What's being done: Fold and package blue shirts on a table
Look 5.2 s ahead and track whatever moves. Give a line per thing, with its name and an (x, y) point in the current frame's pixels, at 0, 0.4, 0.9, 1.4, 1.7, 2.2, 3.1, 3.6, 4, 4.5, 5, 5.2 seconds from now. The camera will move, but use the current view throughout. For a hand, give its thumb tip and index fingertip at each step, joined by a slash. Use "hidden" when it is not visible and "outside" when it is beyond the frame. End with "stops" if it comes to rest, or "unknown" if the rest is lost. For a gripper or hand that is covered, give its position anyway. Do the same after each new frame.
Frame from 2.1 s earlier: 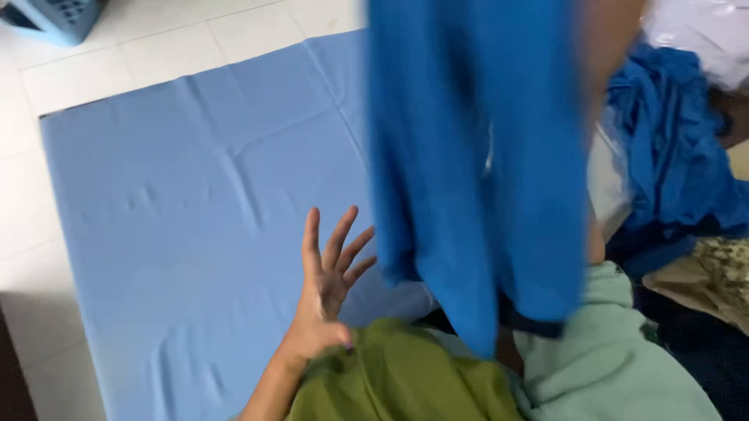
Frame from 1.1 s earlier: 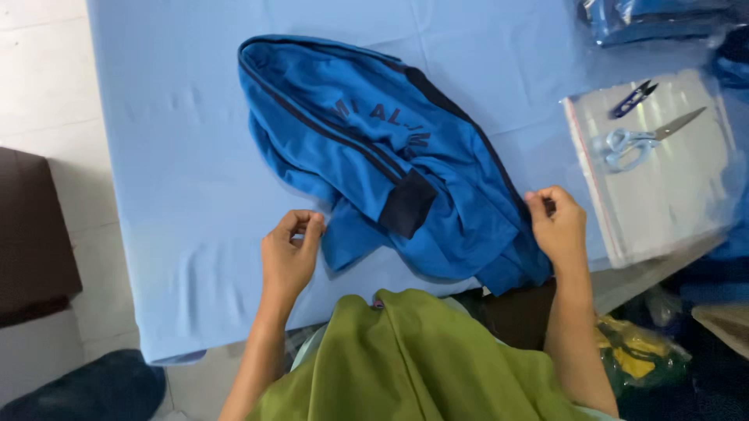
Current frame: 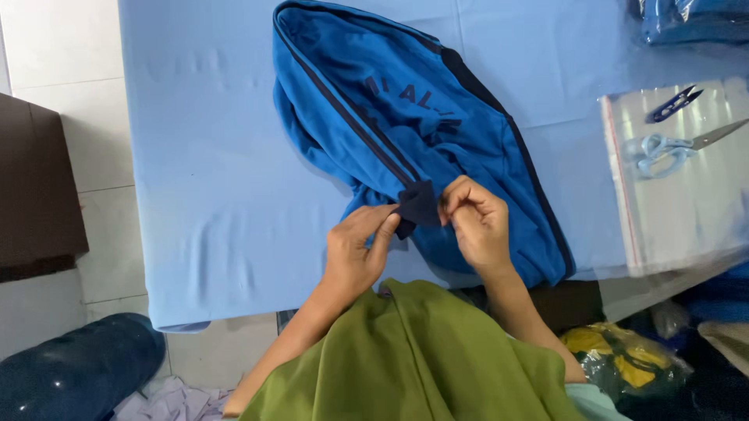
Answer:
blue long-sleeved shirt with navy trim: (415, 138) (417, 143) (416, 144) (418, 147) (421, 149) (421, 146) (417, 146) (418, 144) (409, 147) (407, 153) (420, 145) (423, 144)
dark blue thread snips: (675, 104) (675, 104) (675, 104) (675, 104) (675, 104) (675, 104) (675, 104) (675, 104) (662, 101) (635, 115) (373, 213) (376, 218)
left hand: (397, 221)/(406, 217) (365, 219)/(384, 235) (351, 212)/(366, 232) (393, 249)/(389, 207) (389, 229)/(383, 212) (339, 207)/(345, 202) (403, 238)/(378, 200) (357, 205)/(361, 204) (326, 212)/(333, 214) (309, 218)/(313, 218) (337, 219)/(341, 225) (338, 217)/(341, 222)
right hand: (447, 217)/(447, 214) (415, 231)/(435, 229) (445, 223)/(438, 223) (451, 206)/(436, 208) (443, 210)/(420, 197) (455, 199)/(439, 185) (438, 220)/(436, 190) (554, 175)/(564, 168) (681, 97)/(712, 99) (625, 144)/(629, 128) (361, 235)/(366, 234) (366, 229)/(369, 224)

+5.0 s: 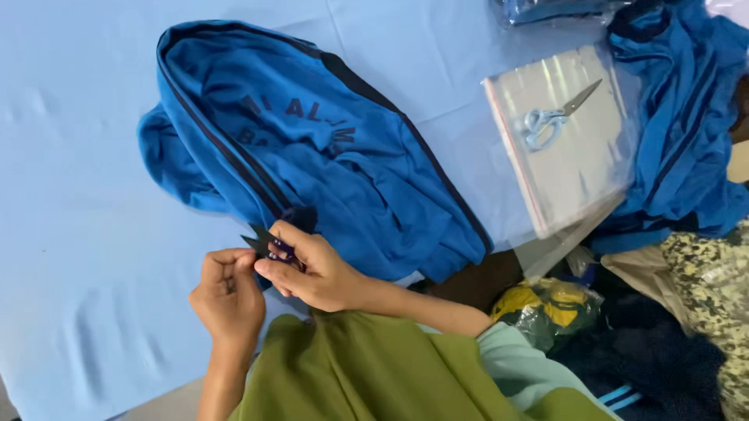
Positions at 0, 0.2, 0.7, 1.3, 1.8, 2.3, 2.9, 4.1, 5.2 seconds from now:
blue long-sleeved shirt with navy trim: (316, 158) (320, 156) (309, 164) (304, 175) (304, 173) (301, 173) (317, 168) (326, 167) (330, 158)
dark blue thread snips: (274, 248) (278, 252) (276, 251) (278, 253) (274, 262) (271, 260) (274, 255) (267, 269) (387, 225)
left hand: (240, 257)/(247, 262) (241, 255)/(246, 260) (239, 262)/(252, 262) (257, 260)/(255, 255) (250, 261)/(256, 261) (248, 264)/(254, 270) (221, 270)/(234, 265) (236, 269)/(243, 272) (31, 373)/(66, 354)
right hand: (264, 276)/(271, 272) (268, 269)/(271, 261) (278, 270)/(276, 248) (268, 260)/(271, 256) (283, 276)/(294, 264) (279, 276)/(287, 265) (277, 267)/(286, 263) (276, 287)/(278, 270) (376, 244)/(372, 235)

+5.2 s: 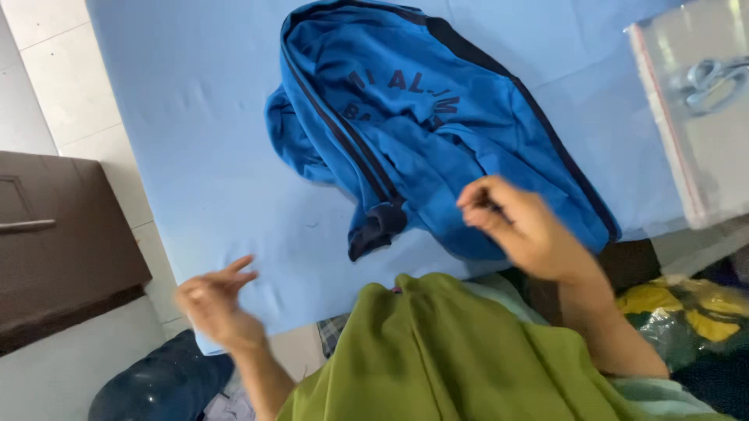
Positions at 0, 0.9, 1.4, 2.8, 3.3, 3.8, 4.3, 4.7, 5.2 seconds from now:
blue long-sleeved shirt with navy trim: (427, 131) (406, 143) (387, 122) (379, 116) (380, 121) (378, 116) (376, 115) stops
dark blue thread snips: (485, 201) (584, 44) (522, 154) (460, 192) (428, 188) (433, 185) (461, 233) (457, 211) (453, 230)
left hand: (197, 302)/(217, 292) (363, 247)/(369, 226) (281, 252)/(277, 243) (343, 226)/(366, 219) (333, 205)/(355, 213) (342, 224)/(357, 202) (367, 240)/(361, 210) (401, 245)/(368, 224) (408, 246)/(408, 227)
right hand: (472, 221)/(468, 211) (574, 23)/(559, 36) (489, 160)/(498, 147) (443, 192)/(431, 208) (424, 198)/(431, 224) (428, 194)/(433, 222) (409, 233)/(417, 205) (414, 237)/(424, 232) (413, 234)/(425, 244)

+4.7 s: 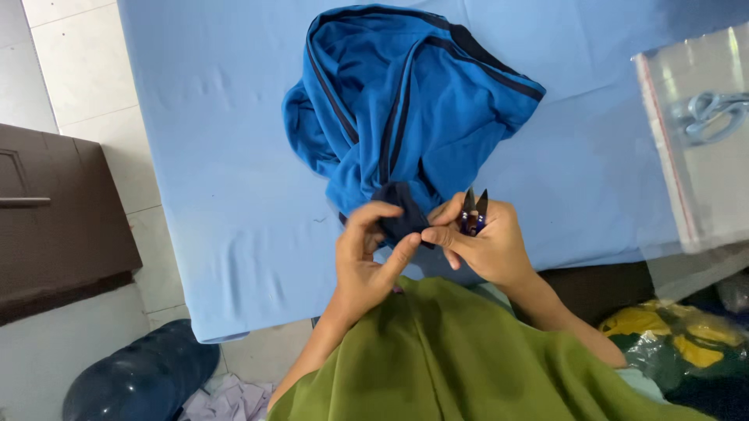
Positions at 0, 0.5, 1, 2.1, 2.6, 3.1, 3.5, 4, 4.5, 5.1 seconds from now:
blue long-sleeved shirt with navy trim: (398, 115) (398, 114) (398, 113) (400, 117) (402, 129) (420, 133) (435, 136) (427, 139) (408, 142) (417, 150)
dark blue thread snips: (472, 215) (468, 232) (463, 225) (441, 223) (470, 231) (479, 207) (485, 188) (485, 216) (458, 210) (517, 158)
left hand: (415, 243)/(385, 221) (423, 244)/(426, 225) (411, 233)/(411, 226) (413, 237)/(415, 238) (444, 281)/(442, 286) (309, 226)/(286, 210) (346, 233)/(340, 229) (361, 240)/(351, 201) (400, 243)/(370, 196) (376, 251)/(365, 234)
right hand: (427, 237)/(437, 233) (430, 233)/(440, 243) (427, 238)/(430, 236) (441, 235)/(448, 231) (448, 257)/(460, 210) unknown

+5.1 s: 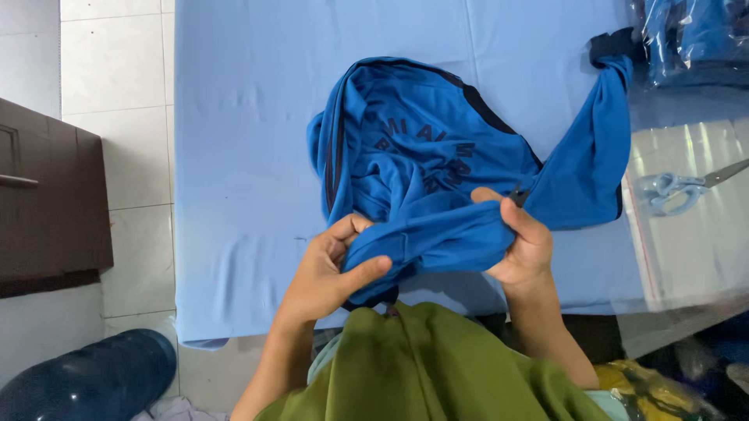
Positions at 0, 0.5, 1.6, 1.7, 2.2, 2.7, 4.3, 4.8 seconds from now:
blue long-sleeved shirt with navy trim: (433, 181) (431, 179) (425, 174) (431, 169) (436, 171) (449, 185) hidden hidden
dark blue thread snips: (516, 200) (516, 195) (479, 192) (486, 188) (503, 203) hidden hidden hidden
left hand: (385, 265)/(376, 249) (344, 231)/(355, 220) (367, 263)/(367, 262) (355, 263)/(360, 261) (387, 242)/(391, 265) (357, 222)/(352, 226) unknown
right hand: (501, 208)/(504, 225) (526, 190)/(501, 177) (460, 195)/(464, 204) (472, 190)/(476, 206) (485, 193)/(485, 190) (463, 292)/(479, 308) unknown

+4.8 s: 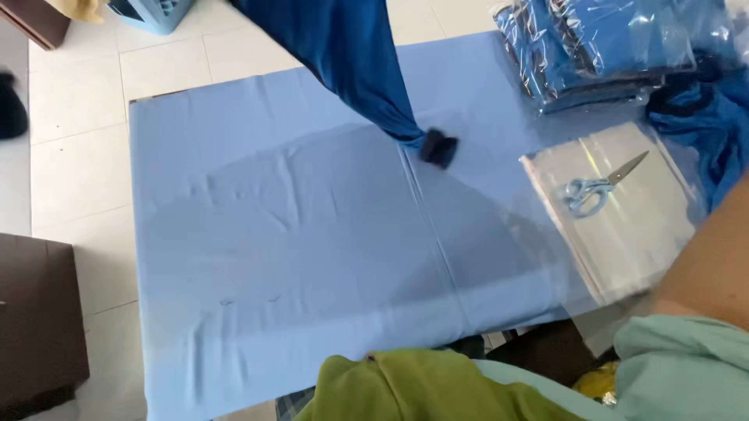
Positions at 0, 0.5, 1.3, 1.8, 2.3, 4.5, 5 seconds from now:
blue long-sleeved shirt with navy trim: hidden (344, 224) (334, 216) (322, 217) (318, 203) (335, 215) (356, 234)
dark blue thread snips: hidden (613, 160) (517, 190) (469, 158) (438, 191) hidden hidden

